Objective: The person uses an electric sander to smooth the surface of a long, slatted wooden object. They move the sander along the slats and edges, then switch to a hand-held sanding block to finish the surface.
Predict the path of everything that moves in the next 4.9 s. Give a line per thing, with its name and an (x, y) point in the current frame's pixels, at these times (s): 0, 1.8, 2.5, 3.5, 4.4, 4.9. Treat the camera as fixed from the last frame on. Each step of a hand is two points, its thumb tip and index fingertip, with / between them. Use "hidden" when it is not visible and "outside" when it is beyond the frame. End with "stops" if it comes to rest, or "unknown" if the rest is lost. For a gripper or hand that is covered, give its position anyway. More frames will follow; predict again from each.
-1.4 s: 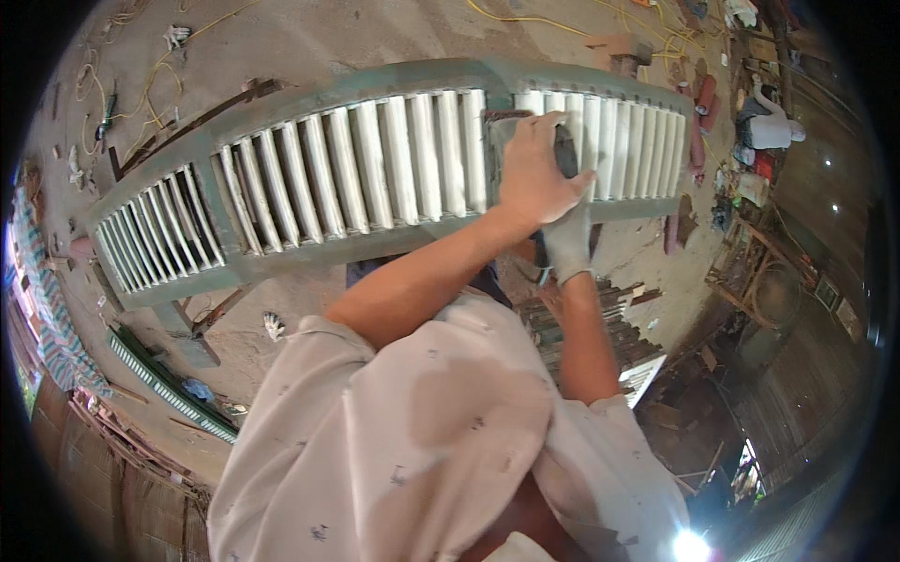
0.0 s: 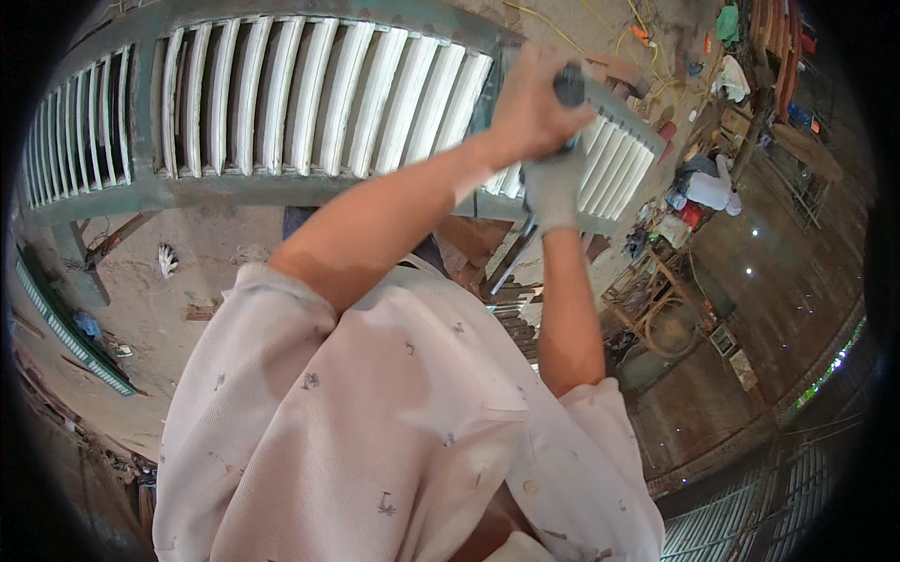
gray-green electric sander: (546, 101) (543, 135) (545, 140) (497, 205) (575, 68) (487, 230)
left hand: (587, 111)/(576, 72) (579, 156)/(577, 114) (575, 158)/(574, 117) (535, 238)/(539, 196) (622, 47)/(608, 7) (527, 265)/(536, 214)
right hand: (518, 142)/(540, 121) (533, 173)/(553, 160) (519, 185)/(537, 164) (483, 245)/(512, 223) (555, 69)/(566, 60) (470, 264)/(485, 246)

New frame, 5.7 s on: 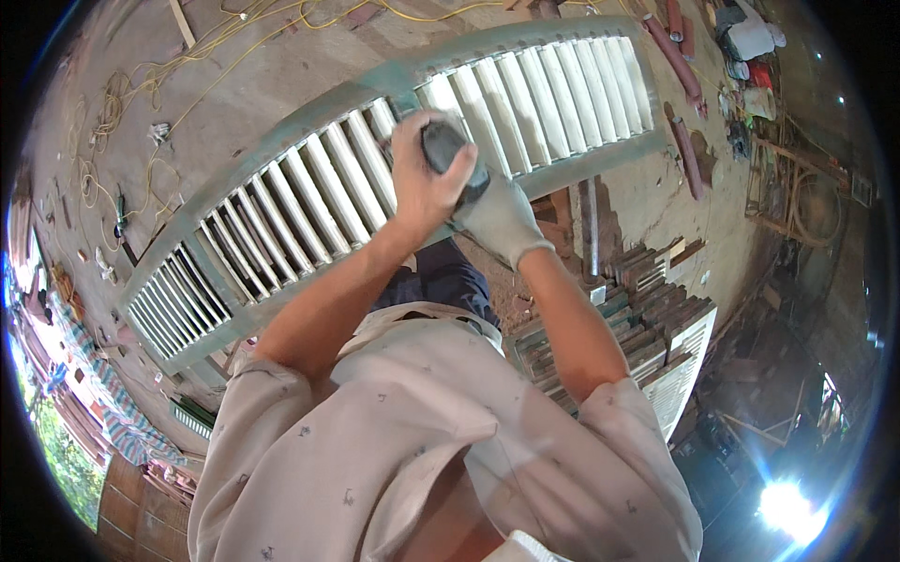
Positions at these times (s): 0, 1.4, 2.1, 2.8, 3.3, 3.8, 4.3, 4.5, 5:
gray-green electric sander: (444, 162) (451, 118) (484, 163) (476, 187) (410, 77) (459, 177) (476, 179) (486, 163) (481, 167)
left hand: (472, 152)/(438, 120) (451, 46)/(431, 45) (500, 133)/(481, 125) (496, 164)/(481, 157) (393, 31)/(406, 33) (432, 178)/(421, 143) (340, 297)/(335, 269) (320, 306)/(304, 280) (258, 313)/(245, 325)
right hand: (451, 202)/(467, 182) (433, 124)/(465, 91) (473, 187)/(502, 161) (475, 223)/(504, 183) (423, 101)/(451, 79) (464, 214)/(498, 181) (479, 211)/(516, 181) (491, 197)/(519, 169) (485, 196)/(514, 167)

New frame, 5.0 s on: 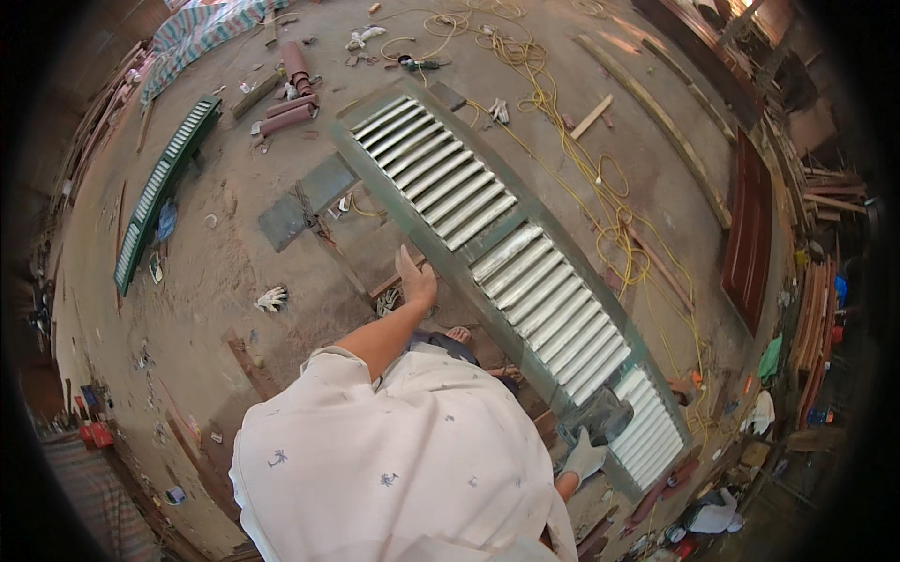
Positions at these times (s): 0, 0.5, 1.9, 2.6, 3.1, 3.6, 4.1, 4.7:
gray-green electric sander: (598, 419) (595, 412) (608, 411) (634, 389) (633, 399) (623, 402) (636, 391) (631, 389)
left hand: (428, 262)/(406, 243) (433, 248)/(424, 257) (427, 239)/(417, 264) (446, 234)/(431, 258) (441, 238)/(421, 264) (449, 239)/(427, 263) (431, 237)/(420, 263) (433, 238)/(419, 263)
right hand: (584, 429)/(601, 436) (577, 421)/(590, 427) (613, 400)/(648, 397) (631, 382)/(664, 372) (634, 388)/(666, 385) (622, 398)/(654, 391) (642, 379)/(674, 371) (633, 381)/(671, 369)

